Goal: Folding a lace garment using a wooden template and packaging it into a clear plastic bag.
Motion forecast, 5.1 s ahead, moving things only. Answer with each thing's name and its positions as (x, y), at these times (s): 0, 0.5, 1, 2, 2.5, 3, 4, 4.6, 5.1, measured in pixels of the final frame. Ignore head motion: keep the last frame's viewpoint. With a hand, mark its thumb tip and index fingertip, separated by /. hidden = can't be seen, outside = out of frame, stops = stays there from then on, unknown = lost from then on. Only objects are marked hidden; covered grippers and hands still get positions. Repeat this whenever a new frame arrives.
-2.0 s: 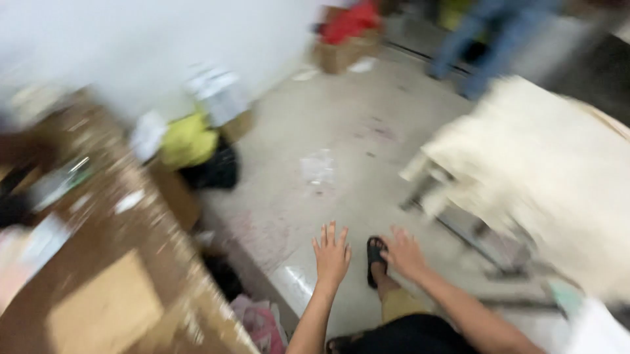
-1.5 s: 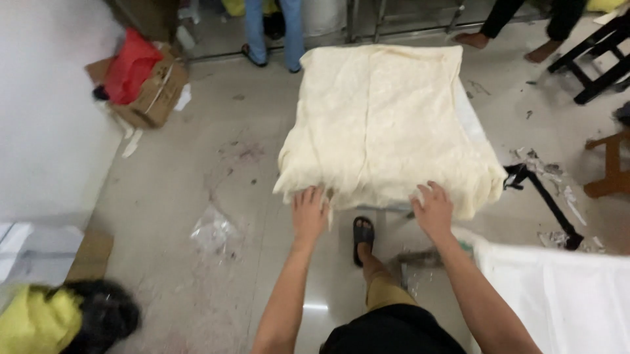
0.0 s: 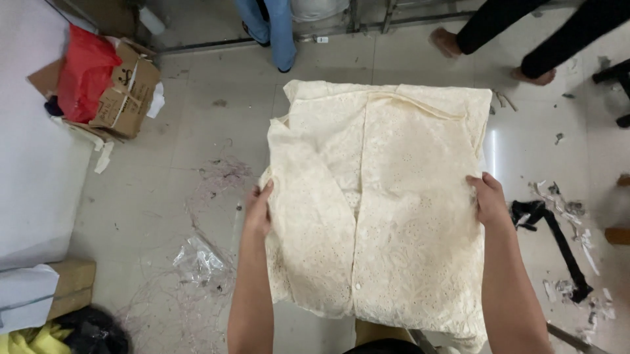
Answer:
cream lace garment: (374, 206) (363, 219) (255, 333) outside outside hidden outside outside outside
left hand: (277, 183)/(274, 187) (225, 247)/(234, 241) outside unknown
right hand: (469, 180)/(471, 179) (472, 179)/(474, 180) (302, 292)/(312, 297) outside outside unknown

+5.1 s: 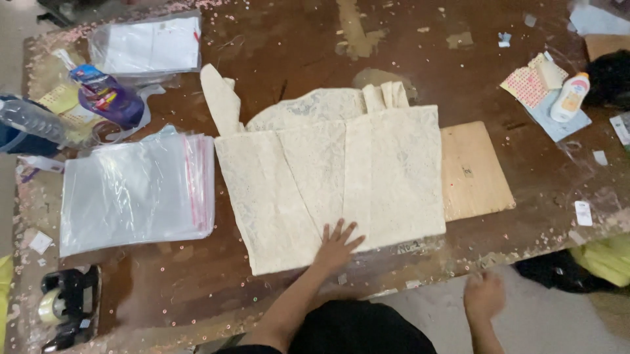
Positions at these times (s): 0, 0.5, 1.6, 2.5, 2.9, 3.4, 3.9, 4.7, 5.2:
cream lace garment: (333, 177) (338, 185) (335, 200) (335, 179) (329, 172) (324, 171) (329, 184) (333, 184) (327, 181)
left hand: (355, 253)/(364, 237) (284, 234)/(270, 229) (285, 220)/(273, 207) (256, 141)/(253, 133) (246, 142)/(242, 137) (325, 204)/(321, 181) (334, 256)/(339, 236) (342, 246)/(344, 227) (241, 247)/(237, 250)
right hand: (473, 276)/(475, 283) (410, 198)/(416, 186) (357, 202)/(367, 184) (387, 126)/(392, 120) (373, 106)/(376, 100) (338, 199)/(340, 182) (343, 245)/(342, 225) (477, 175)/(510, 179) (425, 220)/(429, 223)

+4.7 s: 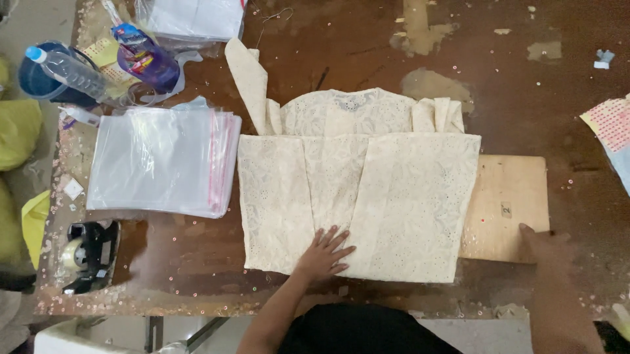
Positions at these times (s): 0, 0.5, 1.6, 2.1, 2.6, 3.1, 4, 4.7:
cream lace garment: (354, 192) (349, 186) (349, 209) (349, 209) (349, 209) (349, 209) (354, 222) (371, 217)
wooden template board: (503, 207) (503, 207) (508, 206) (526, 198) (360, 185) (329, 135) (320, 138) (320, 138)
left hand: (348, 267)/(355, 246) (248, 240)/(244, 240) (356, 287)/(363, 264) (341, 296)/(351, 273) (298, 219)/(301, 210) (293, 164)/(290, 150) (240, 287)/(234, 279) (321, 293)/(318, 292)
right hand: (521, 225)/(561, 237) (445, 260)/(449, 262) (520, 230)/(563, 241) (568, 227)/(599, 242) (401, 210)/(412, 209) (352, 171)/(367, 156) (224, 217)/(240, 199) (351, 209)/(363, 201)

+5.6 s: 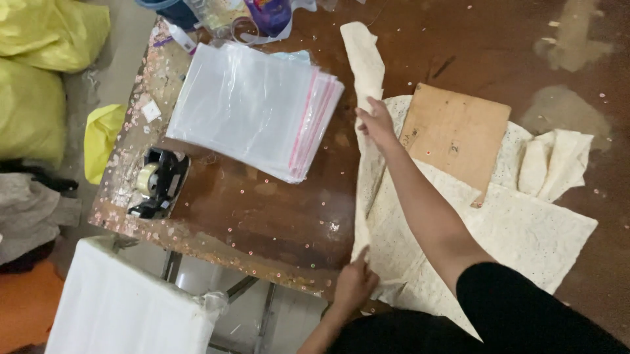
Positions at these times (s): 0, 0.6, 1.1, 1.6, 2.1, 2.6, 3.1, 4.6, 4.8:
cream lace garment: (463, 221) (473, 231) (475, 233) (474, 234) (468, 230) (458, 225) (469, 222) (463, 236) (462, 235)
left hand: (373, 277)/(367, 247) (432, 323)/(428, 290) (386, 328)/(389, 308) (373, 315)/(382, 307) (422, 320)/(428, 298) (413, 295)/(426, 275) (418, 303)/(429, 281) (455, 246)/(455, 222) (466, 251)/(468, 232)
right hand: (364, 111)/(372, 100) (444, 250)/(451, 240) (413, 301)/(419, 293) (434, 328)/(434, 315) (466, 247)/(470, 243) (488, 134)/(495, 127) (613, 228)/(625, 236) (452, 312)/(445, 299) (534, 287)/(534, 278)

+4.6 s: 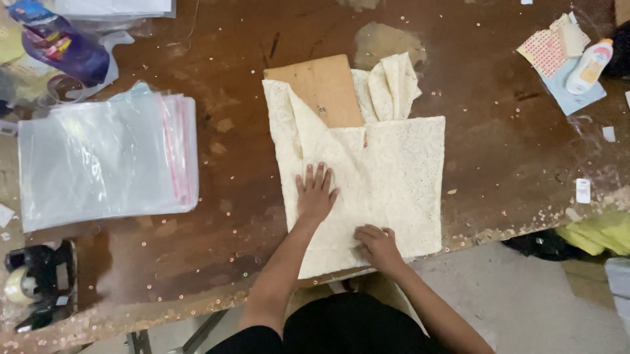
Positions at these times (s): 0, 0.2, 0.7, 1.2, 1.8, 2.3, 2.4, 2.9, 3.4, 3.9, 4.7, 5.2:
cream lace garment: (359, 177) (361, 175) (354, 172) (333, 170) (336, 170) (318, 170) (314, 176) (310, 183) (317, 202) (312, 195) (299, 180) (306, 180)
left hand: (338, 189)/(331, 170) (351, 189)/(346, 172) (421, 222)/(428, 219) (315, 244)/(320, 237) (391, 224)/(379, 205) (347, 252)/(343, 258) (337, 254)/(332, 261) (337, 265)/(332, 269) (345, 288)/(345, 275) (320, 273)/(321, 268) (172, 192)/(165, 185) (214, 187)/(205, 190)
right hand: (365, 244)/(356, 236) (413, 191)/(412, 183) (431, 134)/(436, 131) (278, 179)/(275, 162) (393, 97)/(412, 98) (324, 131)/(317, 116) (295, 163)/(283, 154) (332, 254)/(330, 237) (372, 272)/(363, 264) (338, 240)/(342, 221) (320, 236)/(321, 216) (321, 235)/(322, 215)

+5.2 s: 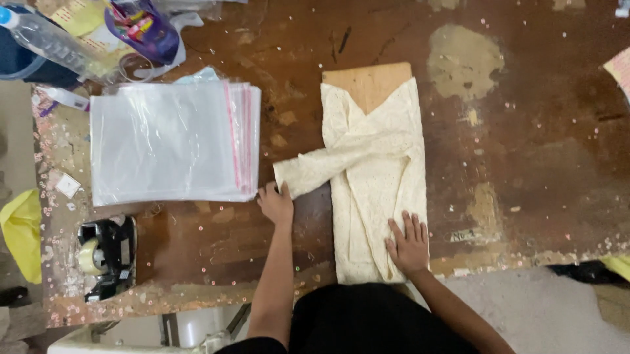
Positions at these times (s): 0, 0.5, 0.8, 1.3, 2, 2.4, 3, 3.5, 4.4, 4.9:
cream lace garment: (374, 182) (379, 184) (379, 183) (377, 182) (375, 176) (371, 163) (378, 176) (379, 186) (363, 123) (370, 118)
left hand: (285, 182)/(274, 183) (273, 165)/(265, 166) (284, 179)/(283, 185) (282, 179)/(258, 174) (366, 133)/(334, 111) (448, 161)/(449, 143) (379, 163)/(385, 148) (334, 242)/(352, 224) (318, 134)/(311, 140) (380, 141)/(382, 124)
right hand: (386, 239)/(389, 219) (387, 238)/(390, 219) (388, 239)/(391, 220) (392, 234)/(395, 217) (368, 169)/(370, 145) (363, 168)/(368, 153) (385, 185)/(388, 166) (434, 226)/(422, 208) (405, 116)/(410, 129) (409, 169)/(412, 170)

